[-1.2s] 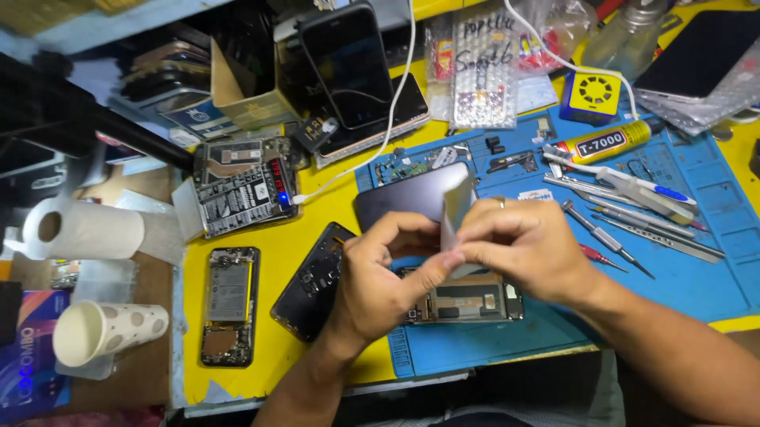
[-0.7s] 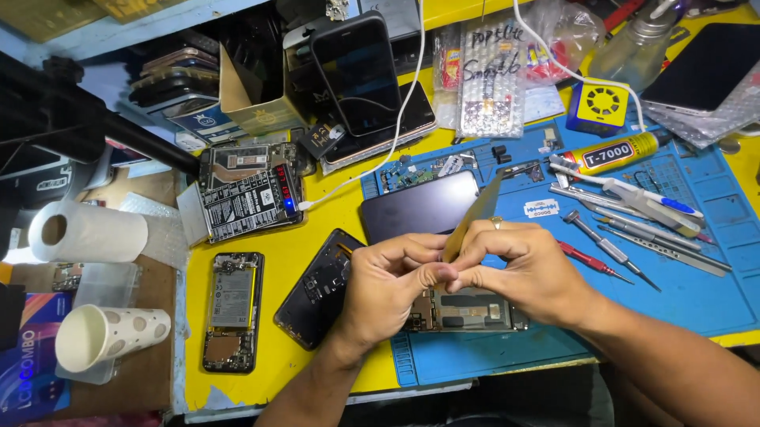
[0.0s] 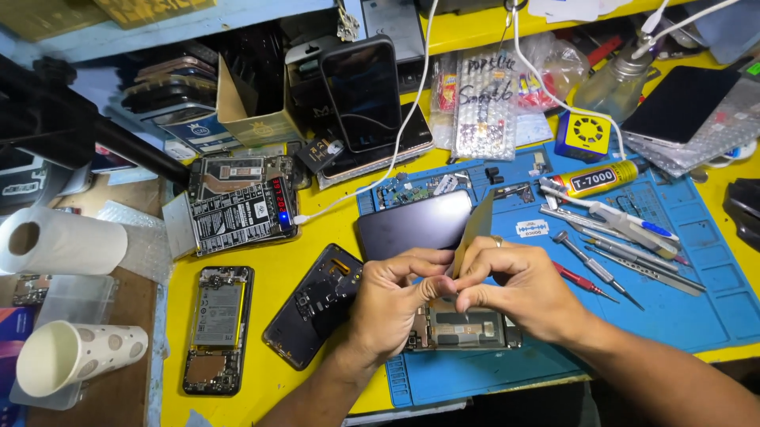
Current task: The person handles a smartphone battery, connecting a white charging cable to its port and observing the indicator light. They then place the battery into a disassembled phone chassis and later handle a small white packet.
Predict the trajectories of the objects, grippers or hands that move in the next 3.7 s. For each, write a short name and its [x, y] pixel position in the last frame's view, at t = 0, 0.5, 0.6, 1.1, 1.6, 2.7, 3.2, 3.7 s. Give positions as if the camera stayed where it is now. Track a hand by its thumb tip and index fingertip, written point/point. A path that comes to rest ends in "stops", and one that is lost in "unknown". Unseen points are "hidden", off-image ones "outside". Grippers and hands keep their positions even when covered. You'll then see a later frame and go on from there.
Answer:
white Evercel battery packet: [473, 234] [457, 244] [454, 249] [424, 270] [430, 234] [431, 247] [435, 264] [436, 271]
left hand: [452, 283]/[447, 273] [447, 289]/[439, 298] [444, 298]/[438, 309] [451, 298]/[443, 310] [480, 294]/[440, 314] [451, 295]/[440, 218] [440, 291]/[434, 223] [448, 291]/[438, 232]
right hand: [452, 305]/[456, 295] [451, 309]/[463, 301] [461, 321]/[473, 311] [475, 294]/[482, 284] [478, 257]/[478, 270] [478, 246]/[464, 239] [479, 265]/[464, 259] [472, 275]/[463, 271]

